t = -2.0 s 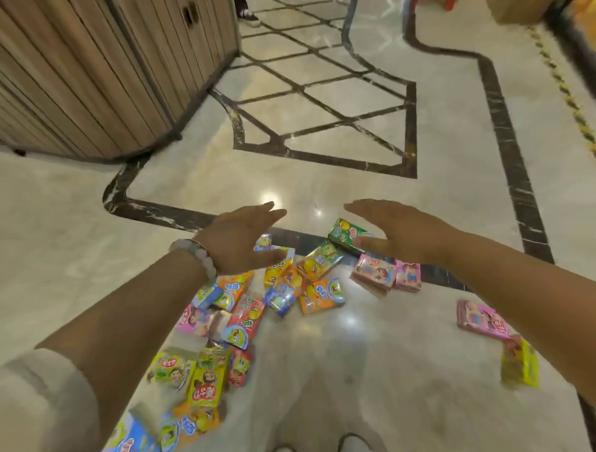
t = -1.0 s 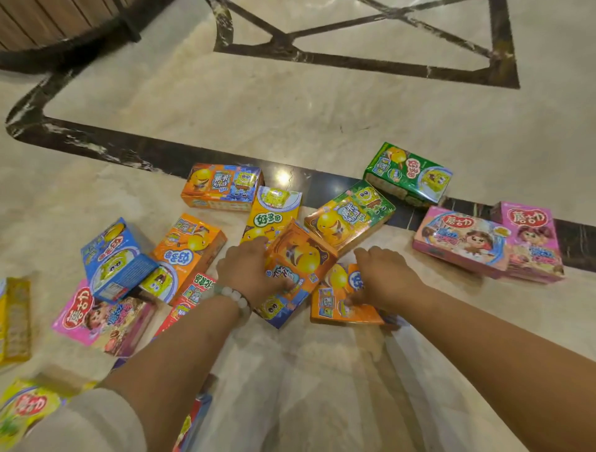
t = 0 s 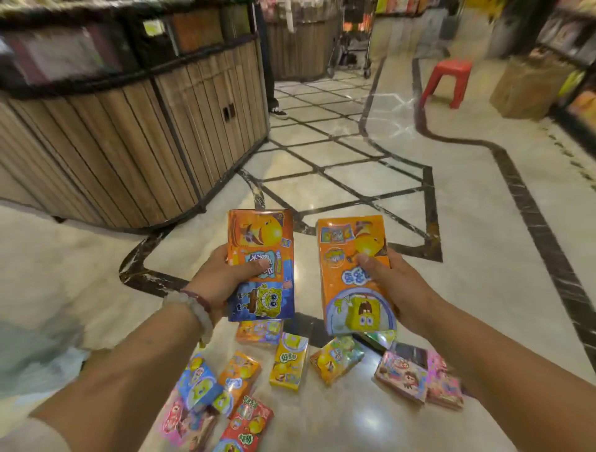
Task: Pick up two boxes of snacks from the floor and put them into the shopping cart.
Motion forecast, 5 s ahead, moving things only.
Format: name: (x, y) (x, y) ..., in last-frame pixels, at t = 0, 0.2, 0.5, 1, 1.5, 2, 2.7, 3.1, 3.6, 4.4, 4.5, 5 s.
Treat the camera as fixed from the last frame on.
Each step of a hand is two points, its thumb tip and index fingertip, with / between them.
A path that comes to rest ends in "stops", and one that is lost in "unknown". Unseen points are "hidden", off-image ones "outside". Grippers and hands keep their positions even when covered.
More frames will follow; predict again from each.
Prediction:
orange and blue SpongeBob snack box: (261, 265) (240, 74) hidden hidden hidden hidden hidden hidden hidden hidden hidden hidden
orange SpongeBob snack box: (355, 276) (428, 66) hidden hidden hidden hidden hidden hidden hidden hidden hidden hidden
left hand: (270, 256)/(264, 245) (252, 33)/(249, 64) unknown
right hand: (359, 246)/(352, 239) (438, 19)/(412, 37) unknown

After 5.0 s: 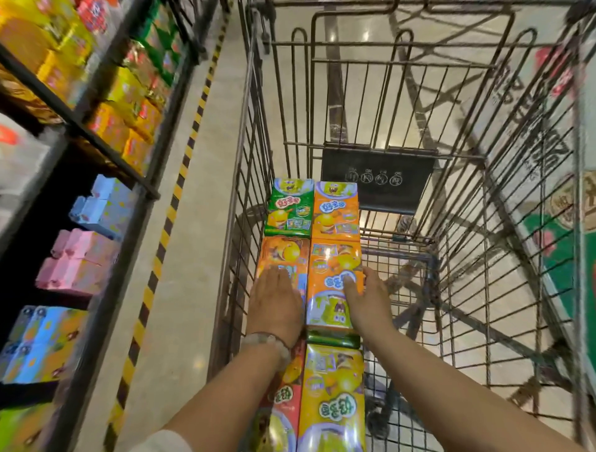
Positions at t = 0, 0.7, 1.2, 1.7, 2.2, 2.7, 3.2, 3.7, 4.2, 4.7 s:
orange and blue SpongeBob snack box: (282, 278) (273, 313) (273, 313) hidden hidden hidden hidden hidden hidden hidden
orange SpongeBob snack box: (334, 286) (339, 333) hidden hidden hidden hidden hidden hidden hidden hidden
left hand: (297, 283)/(283, 259) (214, 201)/(212, 124) unknown
right hand: (345, 273)/(356, 266) (379, 201)/(380, 181) unknown

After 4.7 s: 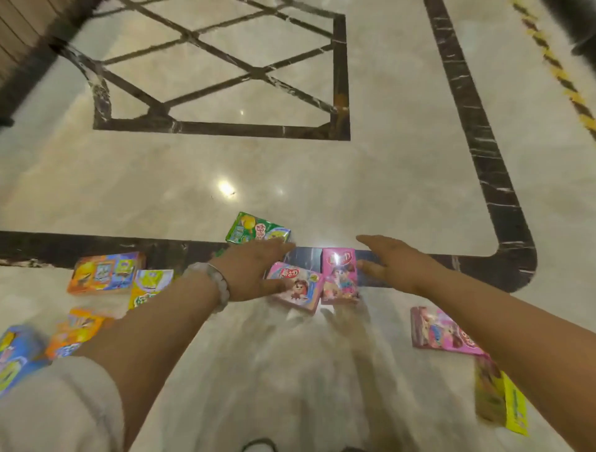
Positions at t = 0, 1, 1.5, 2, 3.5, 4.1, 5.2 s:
pink and blue chocolate snack box: (295, 285) (292, 283) (277, 231) hidden hidden hidden hidden
pink chocolate snack box: (339, 275) (338, 278) (357, 238) hidden hidden hidden hidden
left hand: (297, 282)/(294, 234) (300, 281)/(289, 266) (283, 218)/(278, 221) unknown
right hand: (355, 261)/(358, 231) (331, 282)/(351, 273) (350, 235)/(357, 227) unknown

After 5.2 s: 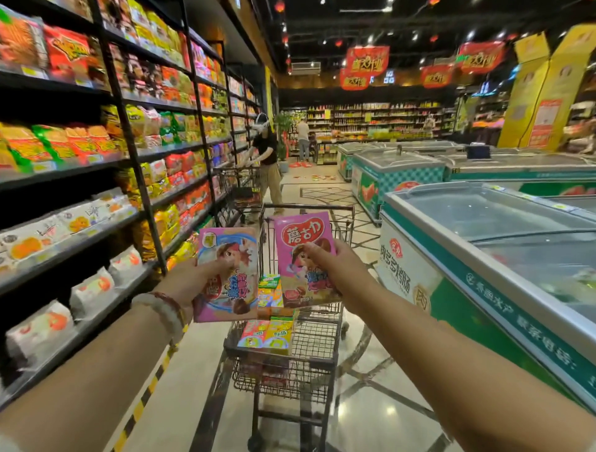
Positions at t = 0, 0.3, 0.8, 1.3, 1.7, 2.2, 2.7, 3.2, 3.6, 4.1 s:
pink and blue chocolate snack box: (228, 274) (246, 257) (242, 292) (257, 326) (260, 324) (255, 330) (256, 319) (243, 265) hidden hidden
pink chocolate snack box: (307, 259) (306, 240) (283, 284) (287, 332) (283, 333) (280, 334) (279, 329) (259, 263) hidden hidden
left hand: (233, 257)/(231, 260) (248, 250)/(247, 252) (244, 286)/(244, 290) (259, 312)/(249, 312) (258, 313)/(253, 306) (263, 323)/(260, 322) (262, 308)/(263, 302) (225, 229)/(231, 219) (159, 214)/(161, 189) unknown
right hand: (305, 244)/(305, 244) (305, 235)/(306, 237) (283, 277)/(284, 283) (284, 317)/(286, 322) (285, 317)/(288, 315) (281, 317)/(287, 319) (283, 310)/(290, 311) (267, 227)/(267, 217) (206, 207)/(189, 190) (21, 318)/outside

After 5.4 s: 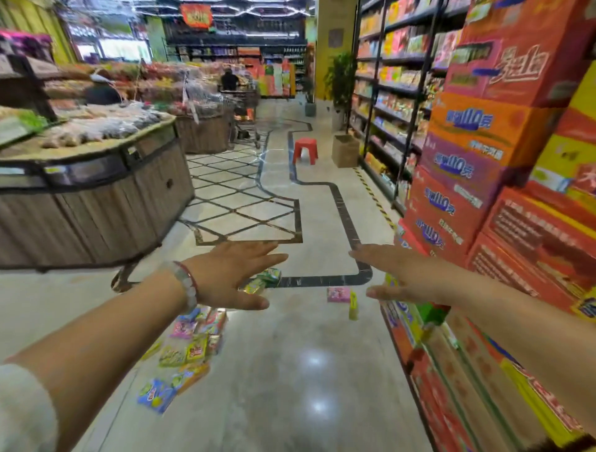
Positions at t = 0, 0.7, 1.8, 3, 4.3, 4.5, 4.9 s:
pink chocolate snack box: (339, 294) (339, 294) (338, 289) (324, 200) (419, 76) (556, 98) hidden
yellow chocolate snack box: (353, 306) (353, 306) (349, 298) (345, 208) (478, 91) outside hidden
left hand: (268, 300)/(288, 246) (329, 235)/(335, 221) (336, 290)/(336, 285) (326, 207)/(323, 206) (430, 66)/(444, 84) (572, 97)/(554, 105) unknown
right hand: (364, 290)/(346, 245) (357, 233)/(356, 221) (346, 299)/(354, 299) (344, 213)/(350, 209) (486, 72)/(506, 70) outside unknown

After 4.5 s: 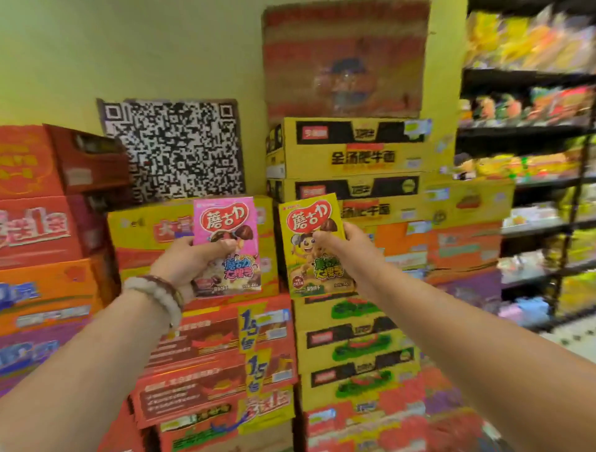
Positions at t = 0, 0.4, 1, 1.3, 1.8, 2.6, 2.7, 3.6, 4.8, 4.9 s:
pink chocolate snack box: (226, 246) (429, 230) outside outside outside outside outside outside outside outside
yellow chocolate snack box: (316, 245) (519, 238) outside outside outside outside outside outside outside outside
left hand: (246, 243)/(235, 251) (449, 225)/(441, 224) outside outside outside outside outside outside outside outside
right hand: (321, 229)/(325, 225) (525, 224)/(529, 220) outside outside outside outside outside outside outside outside

